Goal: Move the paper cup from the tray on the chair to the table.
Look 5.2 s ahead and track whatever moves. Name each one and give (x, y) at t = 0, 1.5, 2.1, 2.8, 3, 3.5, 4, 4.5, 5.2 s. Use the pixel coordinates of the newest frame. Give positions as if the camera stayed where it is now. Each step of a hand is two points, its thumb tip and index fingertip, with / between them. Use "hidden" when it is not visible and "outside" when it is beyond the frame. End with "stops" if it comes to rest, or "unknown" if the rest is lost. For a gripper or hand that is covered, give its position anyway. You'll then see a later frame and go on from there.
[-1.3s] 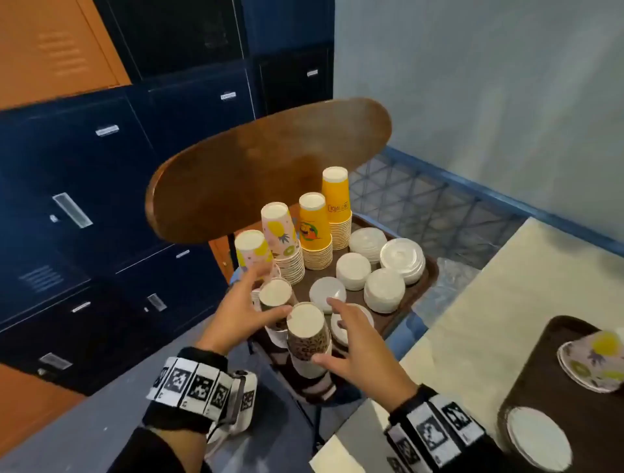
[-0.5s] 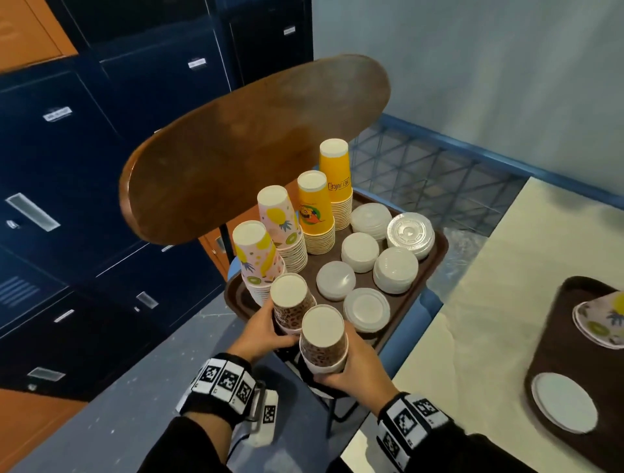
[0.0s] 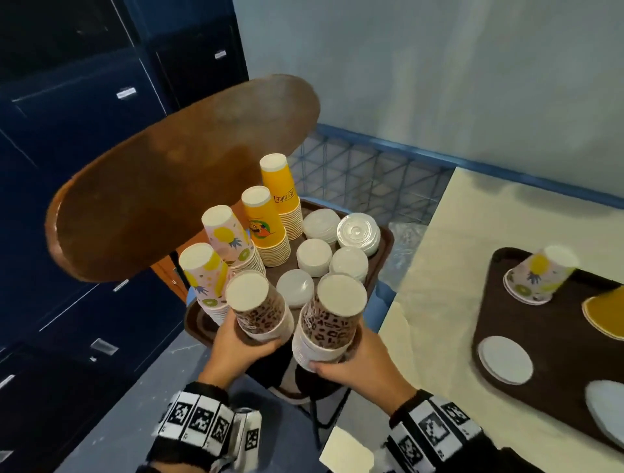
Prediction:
leopard-print paper cup stack: (259, 310) outside outside outside stops
leopard-print paper cup stack: (330, 322) outside outside outside stops
pink fruit-print paper cup stack: (208, 281) (208, 281) (208, 281) (208, 281) (208, 281) (208, 281) (226, 285) (222, 289) (190, 291)
pink fruit-print paper cup stack: (232, 244) (232, 244) (232, 244) (232, 244) (232, 244) (232, 244) (227, 239) (251, 255) (240, 265)
left hand: (289, 344)/(262, 300) outside outside outside (616, 305)/(558, 248) (253, 267)/(188, 229) (235, 279)/(205, 259) (240, 294)/(206, 268) (215, 319)/(183, 291)
right hand: (310, 364)/(324, 309) outside outside outside outside (285, 275)/(307, 221) (208, 237)/(219, 197) (234, 272)/(247, 235) (228, 297)/(247, 256)

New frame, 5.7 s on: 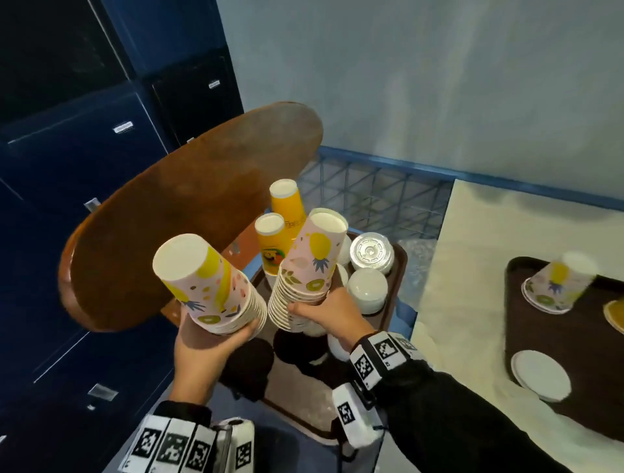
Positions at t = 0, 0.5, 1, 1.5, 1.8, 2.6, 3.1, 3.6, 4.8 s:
pink fruit-print paper cup stack: (211, 288) (494, 248) outside outside outside outside outside stops
pink fruit-print paper cup stack: (308, 268) outside outside outside outside outside outside stops
yellow cartoon paper cup stack: (273, 247) (273, 247) (273, 247) (273, 247) (273, 247) (273, 247) (273, 247) (273, 247) (238, 303)
yellow Hey Juice paper cup stack: (288, 205) (288, 205) (288, 205) (288, 205) (288, 205) (288, 205) (288, 205) (288, 205) (270, 261)
left hand: (258, 332)/(222, 291) (556, 325)/(479, 257) outside outside outside outside outside (322, 223)/(286, 202) (256, 303)/(225, 273)
right hand: (286, 307)/(310, 268) (622, 348)/outside outside outside outside outside outside (431, 230)/(439, 191) (253, 275)/(265, 247)

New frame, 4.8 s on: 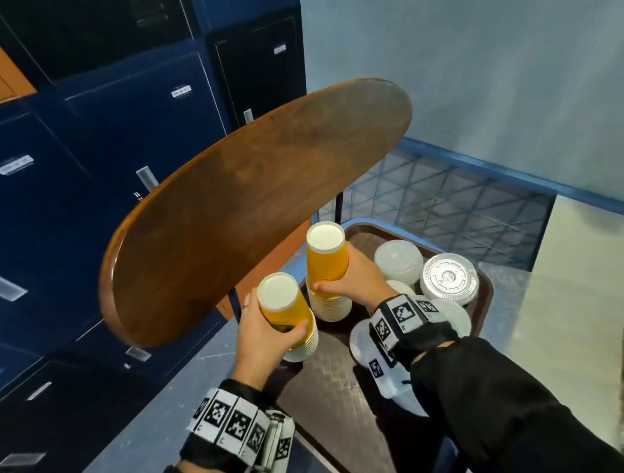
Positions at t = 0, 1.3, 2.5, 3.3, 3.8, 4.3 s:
yellow cartoon paper cup stack: (287, 314) (279, 306) outside hidden outside outside
yellow Hey Juice paper cup stack: (328, 269) (319, 272) outside hidden hidden hidden
left hand: (310, 324)/(278, 281) (314, 345)/(275, 305) outside unknown
right hand: (309, 287)/(325, 253) (300, 308)/(308, 280) outside unknown

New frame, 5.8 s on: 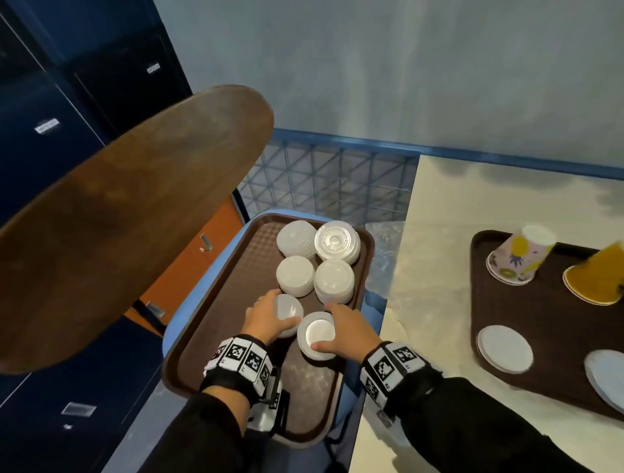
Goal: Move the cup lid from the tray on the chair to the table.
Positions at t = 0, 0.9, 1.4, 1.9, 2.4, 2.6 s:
small translucent lid stack: (287, 313) (337, 311) outside outside outside outside
small translucent lid stack: (318, 335) (422, 327) outside outside outside outside
left hand: (299, 316)/(279, 290) (345, 297)/(330, 296) outside outside outside outside
right hand: (308, 344)/(323, 306) (424, 321)/(431, 294) outside outside outside outside

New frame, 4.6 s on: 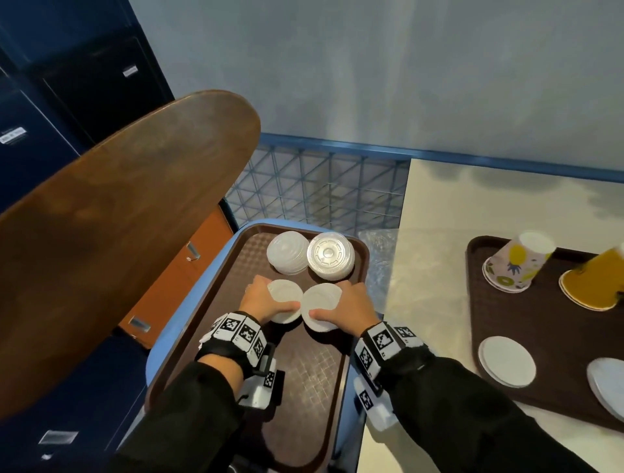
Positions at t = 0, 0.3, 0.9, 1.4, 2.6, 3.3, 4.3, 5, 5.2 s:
white cup lid stack: (284, 299) (336, 301) (606, 446) (602, 465) hidden hidden hidden (594, 460) (594, 460)
white cup lid stack: (322, 306) (403, 325) outside outside hidden hidden hidden outside outside
large translucent lid stack: (289, 253) (289, 253) (289, 253) (289, 253) (289, 253) (289, 252) (375, 279) outside outside
large white ridged lid stack: (331, 256) (331, 256) (331, 256) (331, 256) (331, 256) (325, 256) (531, 316) outside outside
left hand: (299, 304)/(272, 286) (340, 295)/(320, 282) (609, 431)/(576, 407) (596, 442)/(561, 417) (331, 270)/(315, 262) (297, 243)/(274, 233) (385, 271)/(366, 263) outside outside
right hand: (309, 312)/(337, 286) (397, 320)/(405, 303) outside outside (391, 290)/(406, 250) (317, 257)/(341, 243) (518, 308)/(515, 285) outside outside

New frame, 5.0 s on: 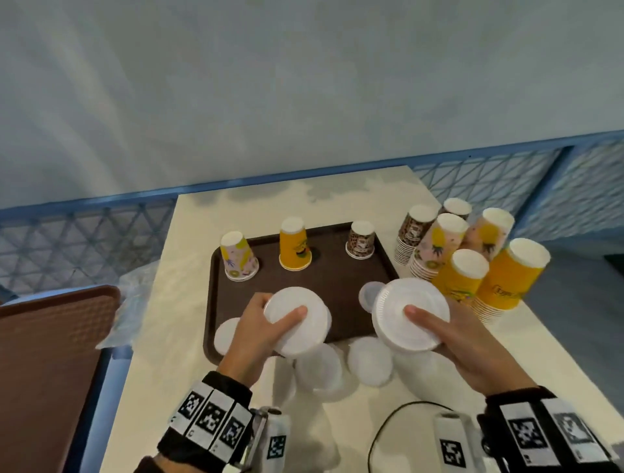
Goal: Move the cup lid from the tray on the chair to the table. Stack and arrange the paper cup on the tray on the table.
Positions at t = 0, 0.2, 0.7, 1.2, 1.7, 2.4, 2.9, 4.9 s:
yellow cartoon paper cup stack: (460, 276) (460, 276) (460, 276) (460, 276) (460, 276) (460, 276) (456, 285) (286, 197)
yellow Hey Juice paper cup stack: (510, 278) (510, 278) (510, 278) (510, 278) (510, 278) (510, 278) (505, 280) (503, 232)
large translucent lid stack: (297, 321) (318, 325) (356, 369) (361, 415) (350, 408) (381, 414) stops
large white ridged lid stack: (410, 314) (435, 327) (453, 396) (440, 401) (426, 397) (459, 382) stops
left hand: (303, 307)/(284, 296) (332, 310)/(310, 301) (386, 361)/(360, 342) (407, 397)/(385, 385) (387, 389)/(366, 382) (396, 338)/(371, 333) (481, 313)/(441, 275) (314, 222)/(281, 206)
right hand: (402, 307)/(405, 285) (429, 318)/(430, 293) (453, 398)/(442, 366) (455, 387)/(438, 371) (435, 384)/(425, 367) (447, 352)/(439, 322) (494, 308)/(511, 266) (453, 288)/(468, 248)

